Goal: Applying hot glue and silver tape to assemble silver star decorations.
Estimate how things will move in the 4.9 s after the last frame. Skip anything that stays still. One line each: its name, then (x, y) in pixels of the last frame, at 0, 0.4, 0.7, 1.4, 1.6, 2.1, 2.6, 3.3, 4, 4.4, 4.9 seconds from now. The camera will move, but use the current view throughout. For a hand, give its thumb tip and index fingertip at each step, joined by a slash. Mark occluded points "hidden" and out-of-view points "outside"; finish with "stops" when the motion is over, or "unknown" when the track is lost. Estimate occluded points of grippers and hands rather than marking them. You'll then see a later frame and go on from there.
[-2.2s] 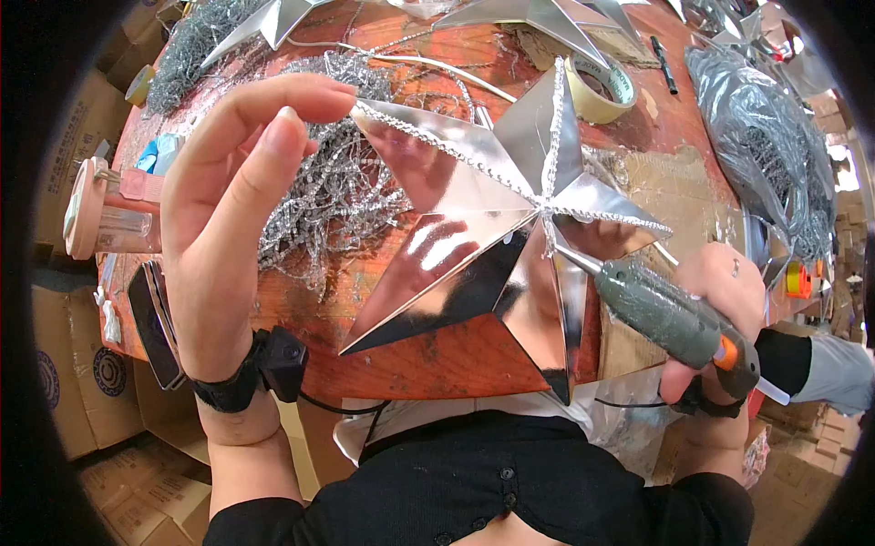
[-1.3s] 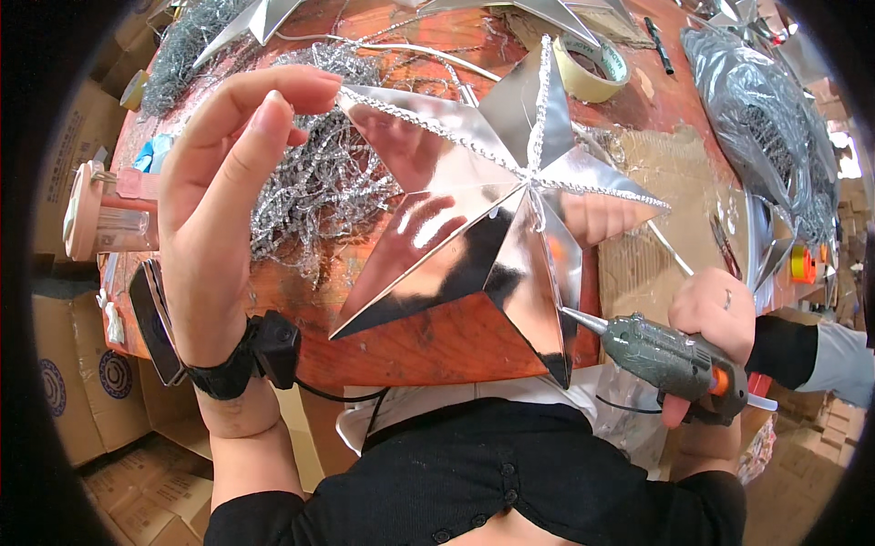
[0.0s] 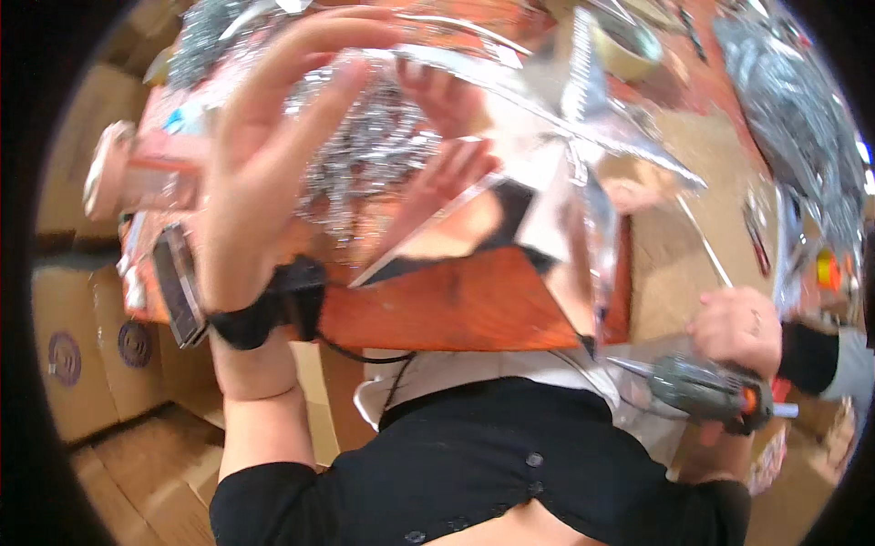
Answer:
silver foil star: (570, 132) (587, 144) (600, 148) (598, 154) (595, 151) (593, 151) (596, 151) (598, 151) (595, 148) (600, 151) (610, 169)
green hot glue gun: (708, 389) (813, 295) (821, 292) (711, 293) (707, 274) (713, 311) (716, 345) (701, 393) (695, 417) (694, 328) (706, 288)
left hand: (358, 61)/(394, 40) (432, 142)/(434, 93) (462, 191)/(461, 134) (453, 280)/(488, 180) (450, 285)/(488, 183) (446, 282)/(490, 176) (443, 282)/(486, 173) (441, 273)/(477, 173) (438, 272)/(461, 170) (427, 235)/(485, 157) (396, 117)/(412, 103)
right hand: (684, 443)/(715, 356) (699, 373)/(735, 300) (698, 366)/(736, 294) (661, 352)/(708, 265) (649, 339)/(704, 254) (668, 349)/(715, 297) (657, 398)/(721, 321) (685, 385)/(712, 362) (694, 401)/(710, 385) (702, 326)/(712, 309) (763, 292)/(769, 248)

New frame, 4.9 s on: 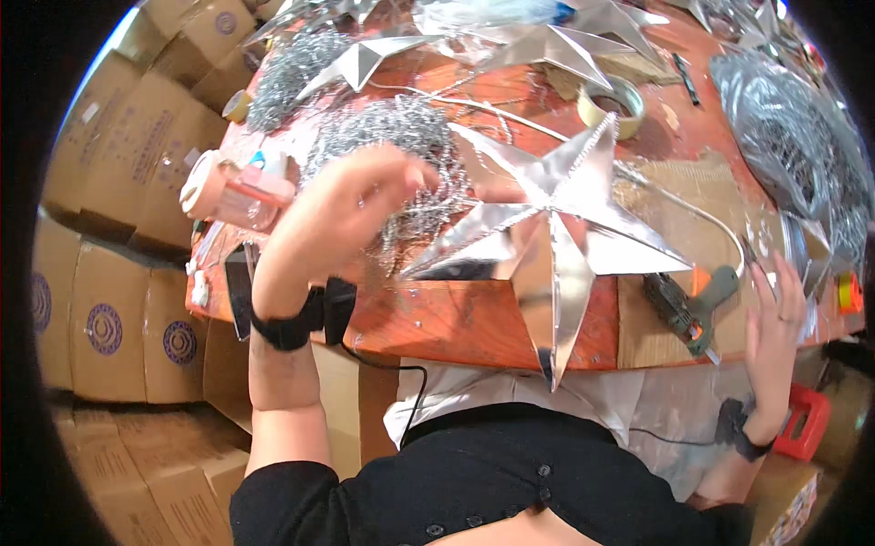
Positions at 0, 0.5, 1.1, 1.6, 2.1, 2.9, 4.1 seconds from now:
silver trim strip: hidden hidden hidden hidden (842, 293) (660, 209) (637, 242)
left hand: (416, 190)/(429, 179) (362, 112)/(353, 107) unknown
right hand: (762, 314)/(760, 267) (749, 350)/(753, 327) (766, 337)/(829, 302) unknown

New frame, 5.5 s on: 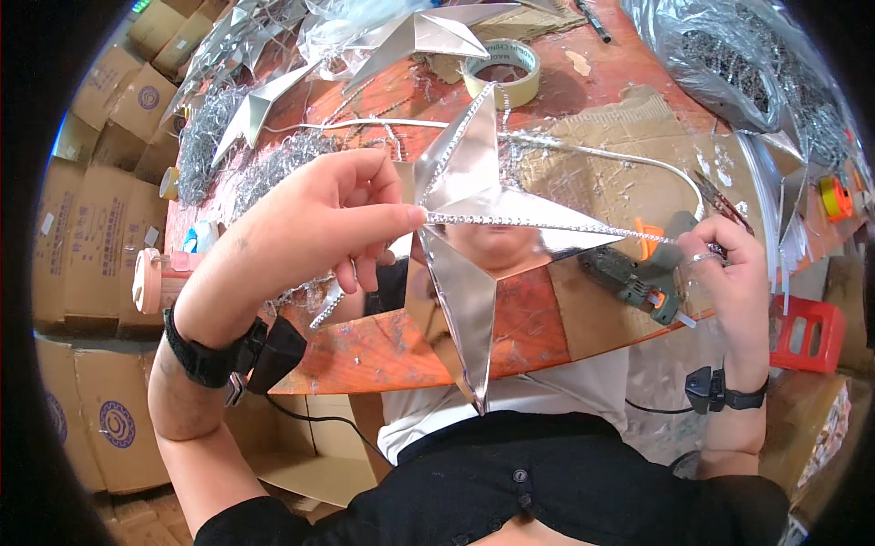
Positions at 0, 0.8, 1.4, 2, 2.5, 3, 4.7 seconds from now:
silver foil star: (431, 222) (429, 216) (410, 207) stops
silver trim strip: (550, 227) (522, 218) (485, 157) stops
silver trim strip: hidden (800, 251) (798, 260) (591, 296) (510, 259) (478, 278) (562, 350)
left hand: (425, 217)/(391, 221) (331, 248)/(330, 267) (392, 361)/(367, 349) (489, 357)/(585, 250) (370, 276)/(382, 263) (337, 239)/(360, 233) (540, 363)/(582, 295)
right hand: (684, 240)/(692, 254) (811, 216)/(791, 193) (827, 252)/(808, 184) (749, 293)/(687, 239) (701, 265)/(667, 250) (626, 352)/(625, 356) (631, 413)/(608, 392)

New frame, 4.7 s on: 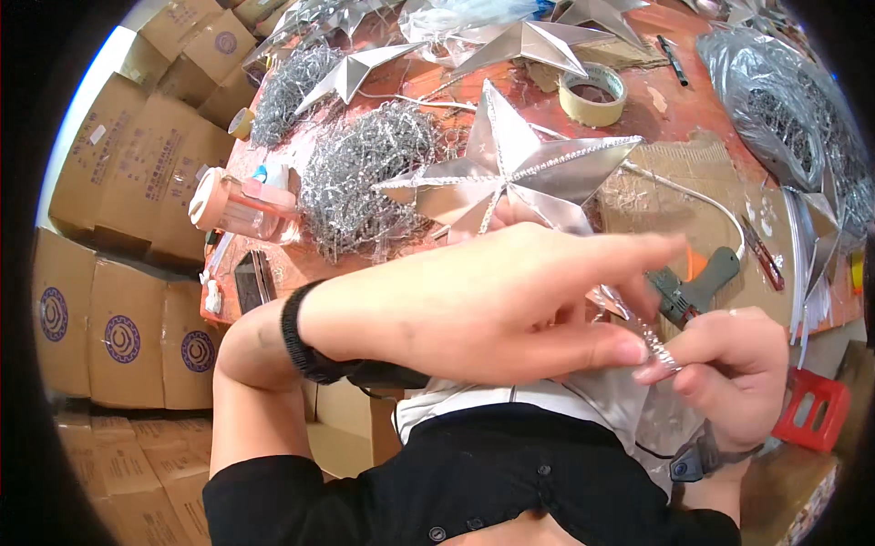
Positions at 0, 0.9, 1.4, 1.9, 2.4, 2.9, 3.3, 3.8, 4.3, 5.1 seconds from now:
silver trim strip: (629, 317) (588, 243) (593, 257) (593, 261) (590, 263) (577, 257) (576, 249) (572, 247) (563, 256) (563, 256)
left hand: (612, 322)/(649, 277) (488, 177)/(500, 174) (513, 187)/(515, 108) (509, 191)/(513, 113) (512, 192)/(518, 120) (491, 161)/(508, 122) (322, 95)/(335, 130) (411, 123)/(417, 134) (402, 139)/(409, 146) (395, 156)/(395, 130)
right hand: (676, 378)/(656, 365) (671, 329)/(657, 339) (660, 353)/(648, 363) (653, 351)/(641, 359) (645, 353)/(638, 359) (630, 346)/(635, 345) (674, 355)/(671, 323) (657, 289)/(652, 259) (597, 276)/(641, 215) unknown

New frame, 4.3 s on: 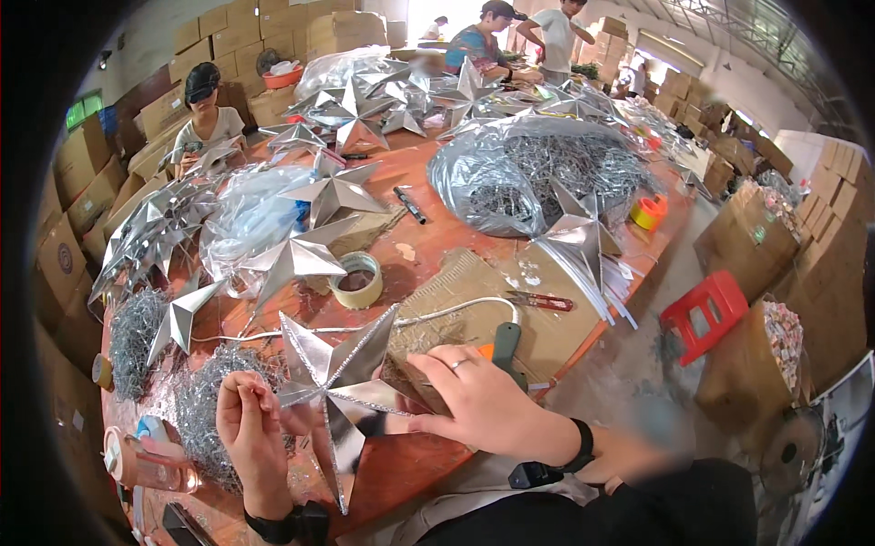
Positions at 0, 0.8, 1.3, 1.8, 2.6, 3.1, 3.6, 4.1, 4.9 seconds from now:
silver trim strip: (372, 405) (372, 405) (372, 405) (372, 405) (364, 401) (367, 408) (372, 406) (380, 404) (396, 397)
left hand: (244, 385)/(250, 388) (245, 399)/(236, 379) (294, 403)/(285, 392) (296, 414)/(290, 397) (317, 424)/(309, 406) (317, 422)/(309, 402) (314, 421)/(306, 400) (314, 419)/(310, 402) (365, 438)/(336, 426)
right hand: (413, 412)/(416, 358) (630, 211)/(617, 190) (608, 238)/(578, 235) (512, 324)/(493, 299) (430, 399)/(428, 396) (682, 256)/(694, 267) (715, 231)/(704, 229) (732, 240)/(727, 221) (516, 311)/(498, 322)

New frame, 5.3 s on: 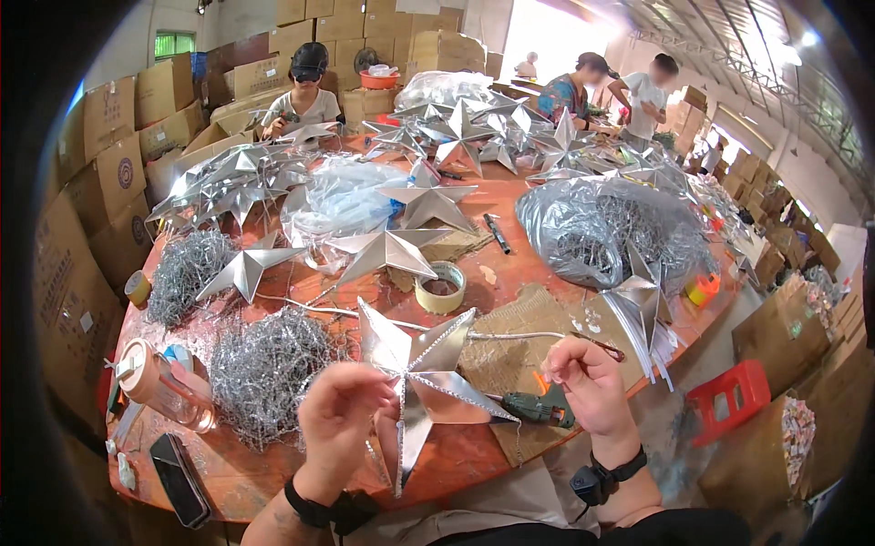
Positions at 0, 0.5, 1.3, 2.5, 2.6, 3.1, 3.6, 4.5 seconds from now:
silver foil star: (405, 374) (405, 374) (405, 374) (497, 340) (575, 293) (656, 266) (646, 245) (646, 245)
silver trim strip: (442, 337) (442, 337) (442, 337) (541, 244) (635, 231) hidden hidden hidden
silver trim strip: (465, 399) (465, 399) (465, 399) (543, 340) hidden hidden hidden hidden
left hand: (377, 391)/(376, 381) (294, 345)/(302, 334) (293, 340)/(299, 343) (299, 351)/(301, 324) (294, 355)/(298, 326) (294, 359)/(297, 334) (326, 361)/(318, 330) (392, 407)/(388, 368)
right hand: (565, 363)/(553, 365) (569, 352)/(556, 347) (592, 349)/(572, 345) (580, 339)/(584, 304) (625, 313)/(648, 278) (657, 289)/(660, 297) (663, 281)/(672, 289) (429, 404)/(391, 384)

